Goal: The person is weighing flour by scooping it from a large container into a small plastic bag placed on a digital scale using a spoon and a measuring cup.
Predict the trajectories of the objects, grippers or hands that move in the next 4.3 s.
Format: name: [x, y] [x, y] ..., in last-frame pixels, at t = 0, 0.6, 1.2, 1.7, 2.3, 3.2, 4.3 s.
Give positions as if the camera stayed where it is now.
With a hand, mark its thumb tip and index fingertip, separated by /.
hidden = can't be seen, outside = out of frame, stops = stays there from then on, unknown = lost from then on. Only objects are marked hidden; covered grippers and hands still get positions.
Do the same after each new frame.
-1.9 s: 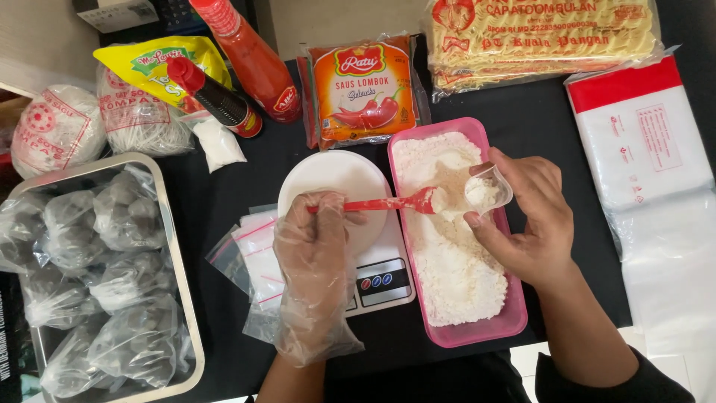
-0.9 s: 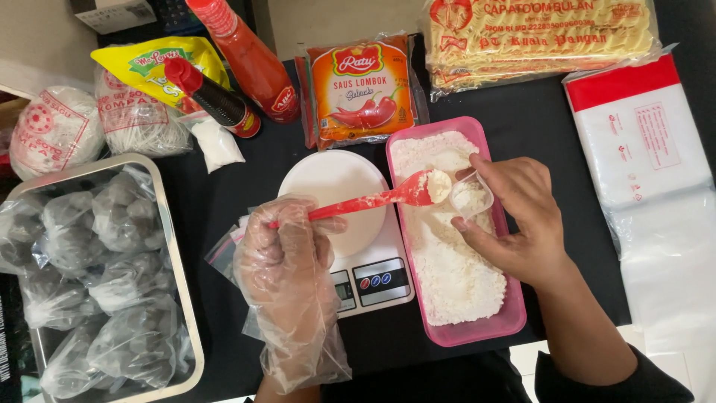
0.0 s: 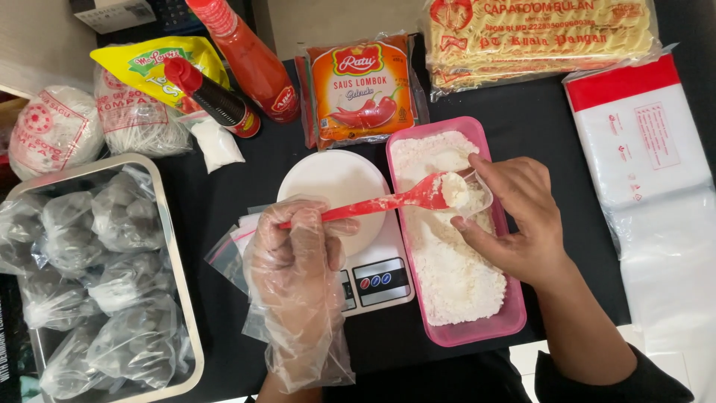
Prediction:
red plastic spoon: [376, 205] [371, 202] [371, 200] [368, 198] [364, 201] [445, 235] [472, 231]
small clear plastic measuring cup: [470, 194] [491, 189] [494, 188] [493, 188] [483, 191] [478, 198] [478, 199]
left hand: [308, 210]/[321, 211] [305, 204]/[318, 208] [315, 195]/[326, 202] [314, 195]/[324, 197] [293, 200]/[307, 206] [423, 286]/[427, 270] [467, 300]/[465, 260]
right hand: [454, 216]/[474, 164] [471, 209]/[501, 154] [474, 210]/[503, 154] [473, 208]/[503, 154] [464, 210]/[490, 157] [463, 216]/[482, 160] [464, 211]/[480, 165]

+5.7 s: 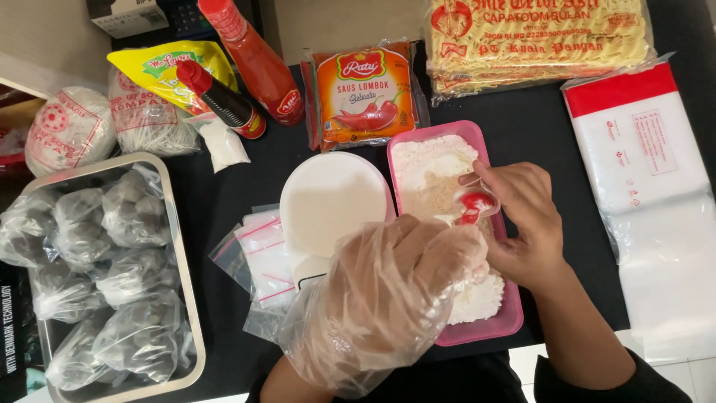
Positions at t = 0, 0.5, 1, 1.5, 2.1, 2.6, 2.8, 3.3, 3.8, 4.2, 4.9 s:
red plastic spoon: [470, 215] [468, 211] hidden hidden [469, 204] [467, 219] [465, 218] [462, 209] [459, 210] [377, 207] [398, 204]
left hand: [454, 247]/[464, 231] [452, 246]/[461, 231] [455, 252]/[457, 220] [437, 255]/[452, 222] [428, 262]/[443, 227] [458, 287]/[462, 244] [465, 254]/[456, 233] [462, 261]/[454, 227] [417, 256]/[438, 232] [296, 212]/[317, 226] [372, 201]/[390, 199]
right hand: [478, 207]/[476, 166] [474, 211]/[476, 167] [458, 229]/[474, 171] [457, 220]/[473, 168] [471, 207]/[474, 168] [473, 212]/[475, 167] [473, 210]/[475, 169] [463, 214]/[474, 168] [458, 217]/[473, 168] [463, 212]/[481, 165] [466, 217]/[477, 166]

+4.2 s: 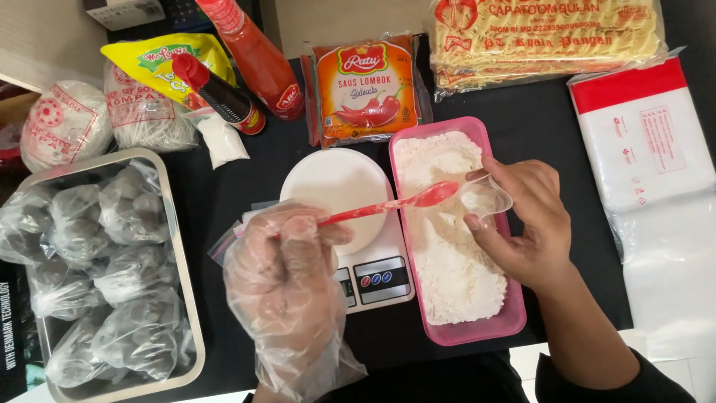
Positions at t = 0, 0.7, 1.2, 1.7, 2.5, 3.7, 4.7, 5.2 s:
red plastic spoon: [380, 208] [401, 204] [398, 203] [398, 201] [377, 192] [441, 225] [385, 197] [402, 203]
small clear plastic measuring cup: [484, 196] [484, 199] [485, 203] [484, 206] [487, 199] [474, 208] [494, 194] [494, 193]
left hand: [296, 213]/[318, 227] [374, 200]/[393, 198] [368, 200]/[389, 197] [359, 192]/[380, 196] [322, 181]/[345, 185] [387, 253]/[409, 250] [351, 201]/[370, 209] [366, 196]/[385, 199]
right hand: [467, 212]/[486, 164] [471, 217]/[483, 166] [480, 222]/[479, 170] [476, 230]/[482, 170] [475, 222]/[492, 163] [454, 225]/[480, 174] [476, 211]/[506, 162] [477, 211]/[507, 157]

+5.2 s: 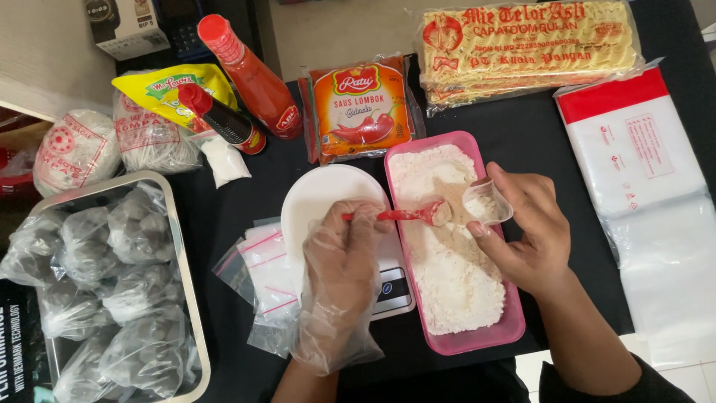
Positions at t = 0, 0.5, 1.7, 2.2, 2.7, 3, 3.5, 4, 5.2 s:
red plastic spoon: [398, 215] [382, 213] [382, 211] [387, 212] [404, 214] [398, 219] [395, 220] [395, 226] [386, 226]
left hand: [363, 209]/[381, 212] [339, 200]/[360, 205] [339, 202]/[360, 204] [345, 204]/[367, 207] [376, 218]/[389, 223] [364, 209]/[384, 213] [353, 203]/[374, 212] [356, 206]/[376, 215] [340, 202]/[357, 208]

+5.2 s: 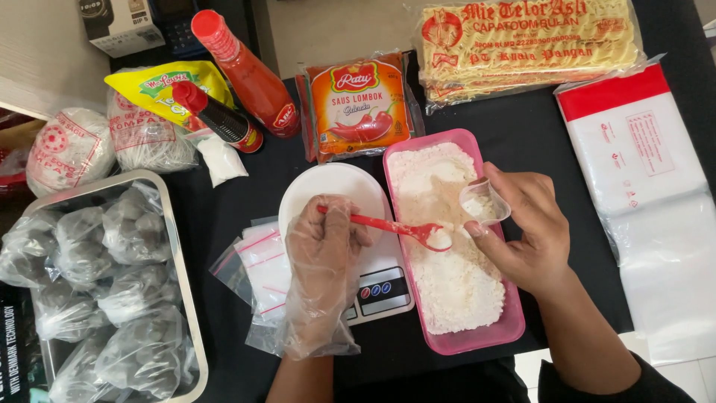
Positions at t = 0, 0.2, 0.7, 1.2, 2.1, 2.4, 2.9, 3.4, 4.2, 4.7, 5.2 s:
red plastic spoon: [385, 225] [387, 227] [392, 231] [387, 220] [388, 223] [386, 225] [362, 215] [409, 218] [381, 217] [375, 224] [444, 242]
small clear plastic measuring cup: [483, 201] [483, 201] [485, 202] [485, 204] [485, 205] [485, 205] [479, 207] [486, 205] [485, 207] [474, 217] [471, 217]
left hand: [338, 201]/[355, 207] [342, 203]/[358, 211] [353, 203]/[371, 212] [345, 202]/[363, 211] [343, 201]/[360, 208] [344, 201]/[361, 209] [294, 201]/[319, 213] [372, 218]/[391, 224] [330, 200]/[352, 208] [295, 218]/[323, 229] [429, 295]/[427, 272]
right hand: [469, 220]/[492, 167] [469, 220]/[492, 167] [469, 221]/[492, 168] [472, 224]/[492, 170] [474, 225]/[493, 171] [473, 225]/[492, 171] [467, 226]/[484, 173] [470, 225]/[492, 169] [472, 227]/[492, 171] [457, 240]/[477, 185] [456, 234]/[472, 185]

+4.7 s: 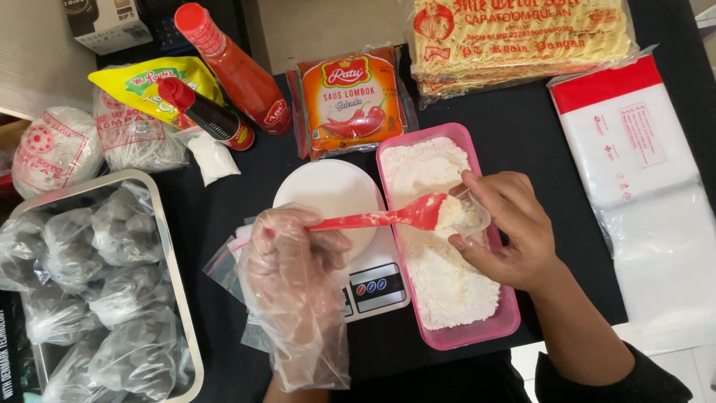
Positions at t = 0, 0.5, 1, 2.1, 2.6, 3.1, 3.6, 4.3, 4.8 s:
red plastic spoon: [367, 221] [437, 237] [393, 236] [379, 217] [380, 219] [379, 219] [374, 215] [354, 210] [381, 213]
small clear plastic measuring cup: [468, 212] [464, 212] [469, 207] [477, 199] [478, 199] [477, 199] [477, 199] [468, 207] [462, 207]
left hand: [284, 216]/[315, 226] [423, 292]/[420, 268] [312, 288]/[322, 271] [341, 197]/[359, 202] [339, 198]/[356, 202] [340, 195]/[355, 202] [324, 190]/[344, 198] [293, 194]/[312, 194] [321, 203]/[343, 207]
right hand: [451, 235]/[470, 179] [450, 229]/[465, 180] [450, 226]/[471, 173] [462, 221]/[482, 166] [461, 221]/[483, 168] [460, 220]/[483, 167] [460, 222]/[481, 165] [452, 224]/[469, 167] [446, 226]/[463, 178]

